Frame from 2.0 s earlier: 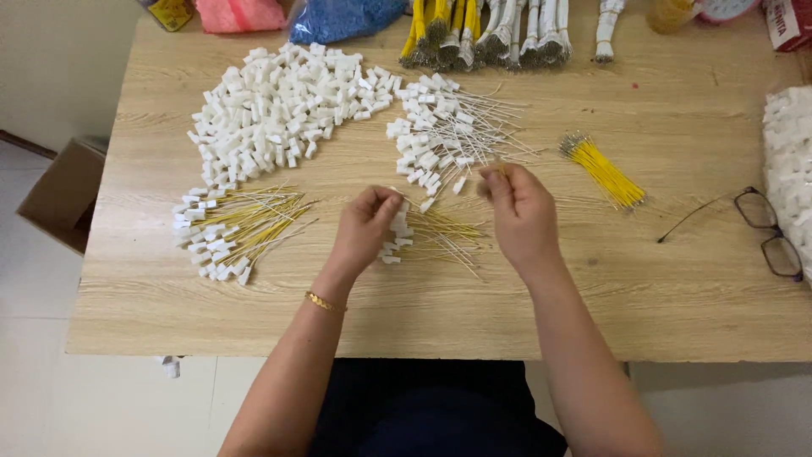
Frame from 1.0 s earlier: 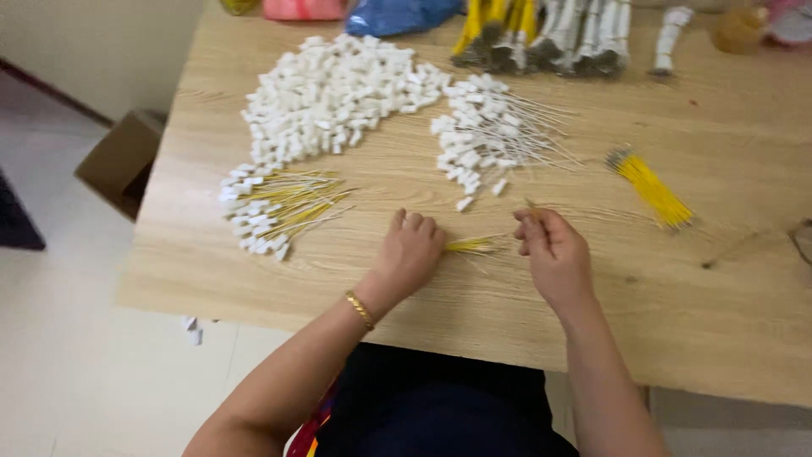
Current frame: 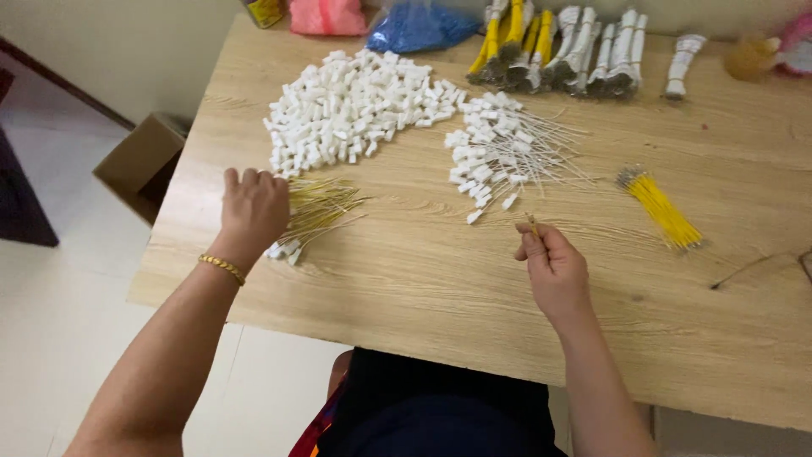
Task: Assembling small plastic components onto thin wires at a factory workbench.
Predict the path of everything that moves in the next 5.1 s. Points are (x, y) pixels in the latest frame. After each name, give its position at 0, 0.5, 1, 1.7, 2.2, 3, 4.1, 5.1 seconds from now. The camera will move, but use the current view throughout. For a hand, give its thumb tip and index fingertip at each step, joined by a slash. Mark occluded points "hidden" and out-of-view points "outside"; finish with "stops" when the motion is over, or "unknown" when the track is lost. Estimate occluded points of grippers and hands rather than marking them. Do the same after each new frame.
small bunch of yellow wires: (533, 230) (520, 219) (532, 216) (547, 217) (563, 228) (519, 265) (518, 227) (530, 233)
white connector with wire: hidden hidden hidden hidden (426, 198) (477, 258) (473, 227) (479, 230)
left hand: (277, 202)/(275, 197) (477, 179)/(479, 152) (459, 147)/(464, 136) (452, 164)/(455, 149) (434, 198)/(447, 187) (484, 257)/(484, 255) (472, 232)/(473, 219) (466, 226)/(476, 218)
right hand: (530, 233)/(520, 230) (518, 228)/(513, 223) (528, 223)/(522, 219) (537, 219)/(533, 215) (548, 223)/(542, 218) (503, 267)/(497, 264) (509, 230)/(507, 226) (510, 236)/(512, 234)

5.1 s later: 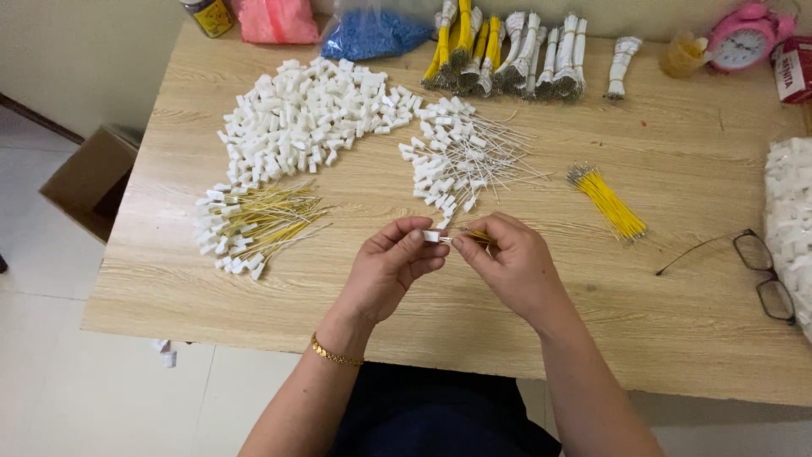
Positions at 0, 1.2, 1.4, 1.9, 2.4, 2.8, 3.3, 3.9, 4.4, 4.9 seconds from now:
small bunch of yellow wires: (478, 236) (475, 236) (474, 233) (459, 229) (495, 158) (471, 131) (475, 110) (513, 188) (488, 209) (486, 247)
white connector with wire: (431, 236) (436, 240) (434, 237) (435, 234) (426, 241) (418, 268) (419, 279) stops
white connector with wire: hidden hidden hidden hidden hidden hidden hidden hidden (395, 192) (435, 236)
left hand: (419, 232)/(429, 224) (426, 237)/(434, 228) (423, 233)/(431, 225) (426, 230)/(432, 223) (416, 239)/(420, 232) (412, 256)/(413, 246) (368, 143)/(369, 133) (380, 146)/(379, 147) (401, 194)/(396, 177) (426, 239)/(428, 226)
right hand: (459, 240)/(462, 238) (457, 240)/(458, 240) (458, 242)/(457, 240) (447, 234)/(450, 235) (490, 157)/(486, 171) (455, 136)/(470, 141) (464, 118)/(471, 119) (491, 193)/(491, 186) (466, 209)/(467, 201) (468, 244)/(467, 240)

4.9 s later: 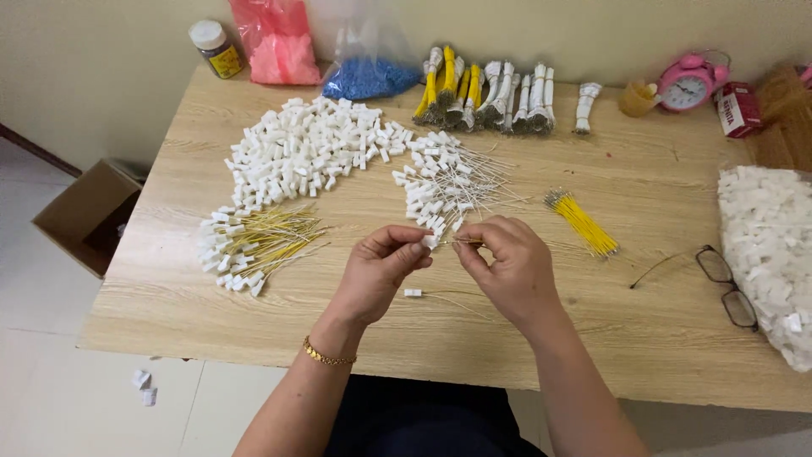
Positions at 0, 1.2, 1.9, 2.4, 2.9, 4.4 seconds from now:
small bunch of yellow wires: (473, 244) (456, 249) (455, 247) (455, 248) (478, 235) (454, 237)
white connector with wire: (429, 241) (429, 246) (428, 245) (432, 246) (407, 263) hidden
left hand: (421, 244)/(422, 232) (418, 246)/(425, 235) (418, 243)/(422, 234) (424, 246)/(427, 239) (419, 264)/(415, 251) (421, 239)/(424, 231)
right hand: (458, 243)/(457, 238) (443, 250)/(441, 247) (446, 248)/(446, 247) (444, 250)/(444, 246) (475, 235)/(474, 236) (443, 240)/(439, 237)

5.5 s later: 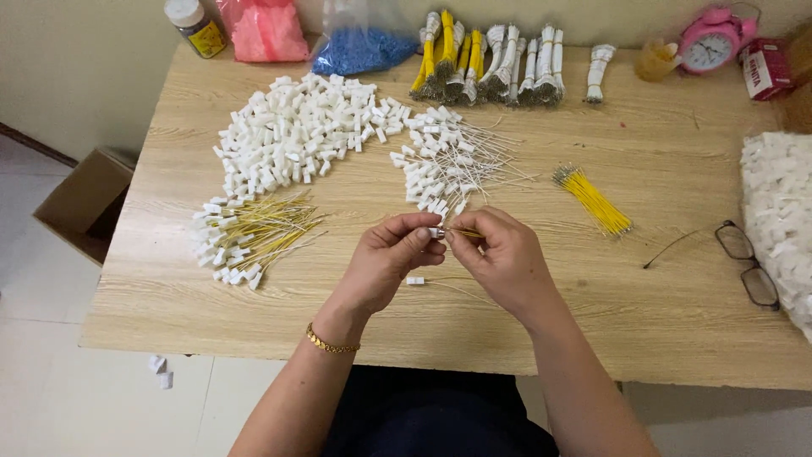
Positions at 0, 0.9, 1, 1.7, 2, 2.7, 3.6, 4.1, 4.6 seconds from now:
small bunch of yellow wires: (468, 232) (454, 232) (455, 234) (496, 192) (484, 201) (484, 202) (474, 231) (469, 230) (465, 227)
white connector with wire: (434, 232) (434, 234) (434, 237) (398, 238) (398, 238) (398, 238) hidden hidden hidden
white connector with wire: hidden hidden hidden hidden hidden (384, 177) (427, 224) stops
left hand: (424, 232)/(436, 221) (427, 231)/(434, 222) (427, 234)/(433, 226) (406, 202)/(407, 189) (401, 169)/(408, 149) (392, 181)/(401, 172) (417, 217)/(427, 213) stops
right hand: (450, 234)/(450, 228) (443, 235)/(446, 233) (443, 236)/(444, 234) (494, 196)/(486, 198) (480, 202)/(479, 203) (461, 199)/(462, 194) (454, 231)/(450, 224) stops

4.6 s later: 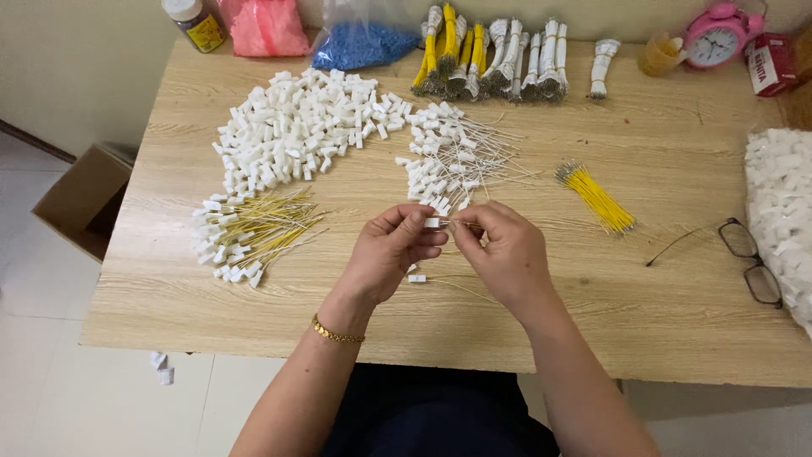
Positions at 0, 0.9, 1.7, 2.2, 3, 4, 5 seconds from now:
small bunch of yellow wires: (468, 225) (476, 224) (476, 227) (460, 232) (456, 234) (507, 193) (509, 194)
white connector with wire: (431, 222) (431, 223) (435, 225) (433, 226) (433, 240) (418, 259) (418, 259)
left hand: (420, 212)/(432, 212) (422, 211)/(431, 212) (426, 213)/(434, 215) (425, 216)/(430, 218) (426, 231)/(432, 231) (436, 121)/(444, 107) (441, 141)/(438, 142)
right hand: (454, 227)/(452, 224) (461, 225)/(458, 221) (460, 227)/(464, 227) (450, 232)/(448, 231) (447, 237)/(449, 235) (504, 197)/(503, 190) (501, 195)/(498, 194)

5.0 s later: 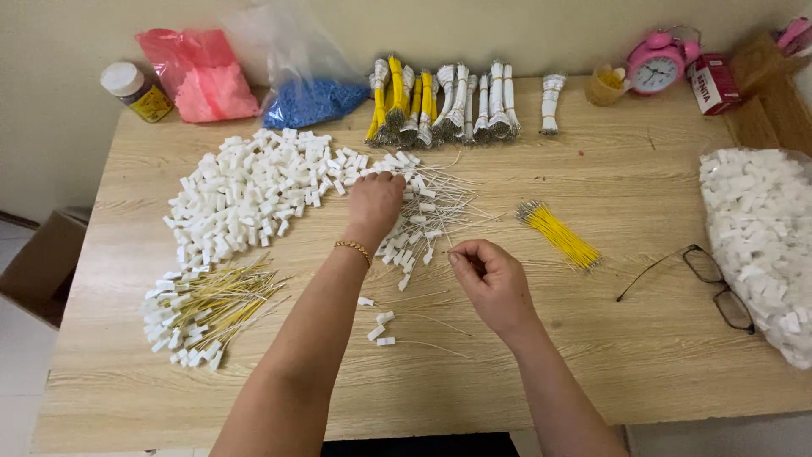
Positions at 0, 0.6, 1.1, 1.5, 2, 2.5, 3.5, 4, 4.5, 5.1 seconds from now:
small bunch of yellow wires: (463, 256) (473, 251) (432, 299) (431, 318) (420, 316) (418, 312) hidden hidden hidden hidden
white connector with wire: hidden (402, 185) (399, 282) (402, 296) (402, 295) (401, 298) (374, 311) stops
small bunch of yellow wires: hidden hidden hidden hidden hidden hidden hidden hidden (552, 213) (580, 182)
left hand: (400, 190)/(398, 191) (409, 191)/(408, 179) (389, 288)/(402, 277) (387, 304)/(404, 297) (387, 299)/(402, 291) (385, 298)/(401, 294) (349, 271)/(353, 260) (436, 239)/(433, 225) (358, 209)/(366, 189) (362, 205)/(372, 193)
right hand: (455, 259)/(452, 257) (463, 250)/(462, 248) (424, 297)/(422, 297) (425, 316)/(421, 316) (412, 319)/(412, 319) (408, 315)/(411, 311) (549, 221)/(562, 213) (555, 217)/(566, 216) (551, 219)/(561, 217) (581, 188)/(575, 183)

